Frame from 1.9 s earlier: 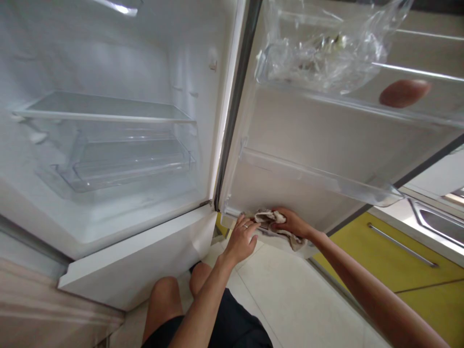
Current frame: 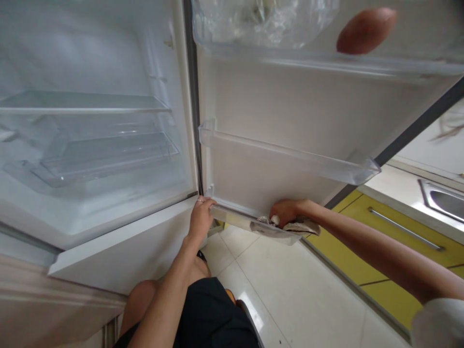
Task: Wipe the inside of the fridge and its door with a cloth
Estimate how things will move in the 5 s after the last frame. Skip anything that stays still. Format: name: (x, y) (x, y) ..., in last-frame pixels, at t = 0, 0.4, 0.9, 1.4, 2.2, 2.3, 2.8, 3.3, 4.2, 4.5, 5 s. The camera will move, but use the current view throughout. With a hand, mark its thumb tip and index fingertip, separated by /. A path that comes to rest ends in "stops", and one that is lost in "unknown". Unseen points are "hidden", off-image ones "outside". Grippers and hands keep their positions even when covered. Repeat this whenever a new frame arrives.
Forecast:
beige cloth with dark patches: (284, 228) (276, 226) (219, 203) (225, 198) (237, 188) (221, 188) (224, 195) (272, 208) (293, 214) (264, 208) (219, 174)
left hand: (208, 208)/(218, 205) (211, 205)/(209, 193) (209, 206)/(201, 193) (207, 208)/(205, 195) (214, 209)/(218, 202) stops
right hand: (282, 228)/(277, 228) (267, 221)/(266, 219) (214, 202)/(215, 200) unknown

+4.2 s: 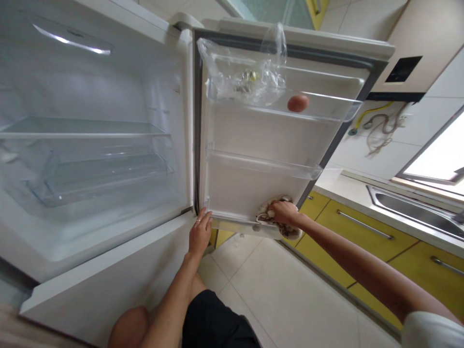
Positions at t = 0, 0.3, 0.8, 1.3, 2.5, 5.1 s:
beige cloth with dark patches: (278, 218) (255, 215) (215, 187) (218, 214) (321, 247) hidden
left hand: (210, 220)/(213, 213) (210, 221)/(213, 213) (208, 224)/(211, 212) (204, 228)/(197, 208) (206, 229)/(207, 211) (207, 219)/(210, 211)
right hand: (276, 215)/(271, 214) (259, 210)/(255, 209) (219, 176)/(217, 170) (214, 208)/(210, 205) (325, 239)/(326, 233) unknown

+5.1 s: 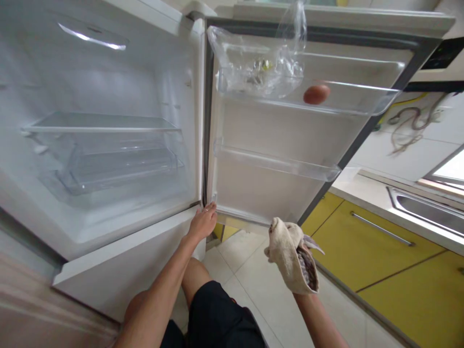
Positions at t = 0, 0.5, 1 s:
beige cloth with dark patches: hidden (251, 238) (195, 245)
left hand: (214, 213)/(217, 206) (212, 198)/(216, 205) (221, 205)/(220, 207)

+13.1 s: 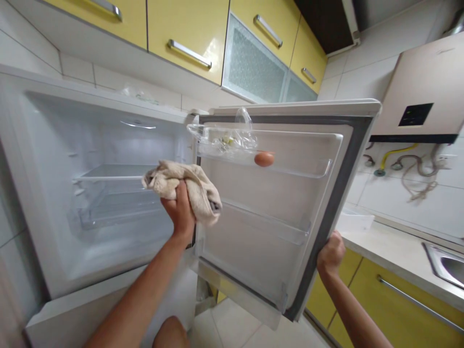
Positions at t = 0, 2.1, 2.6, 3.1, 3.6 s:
beige cloth with dark patches: (187, 188) (239, 200) (219, 185) (185, 147) (184, 179)
left hand: (183, 182)/(180, 179) (241, 201)/(245, 202) (213, 177)/(216, 173) (172, 141)/(164, 131) (175, 170)/(169, 162)
right hand: (335, 231)/(326, 236) (331, 225)/(324, 230) stops

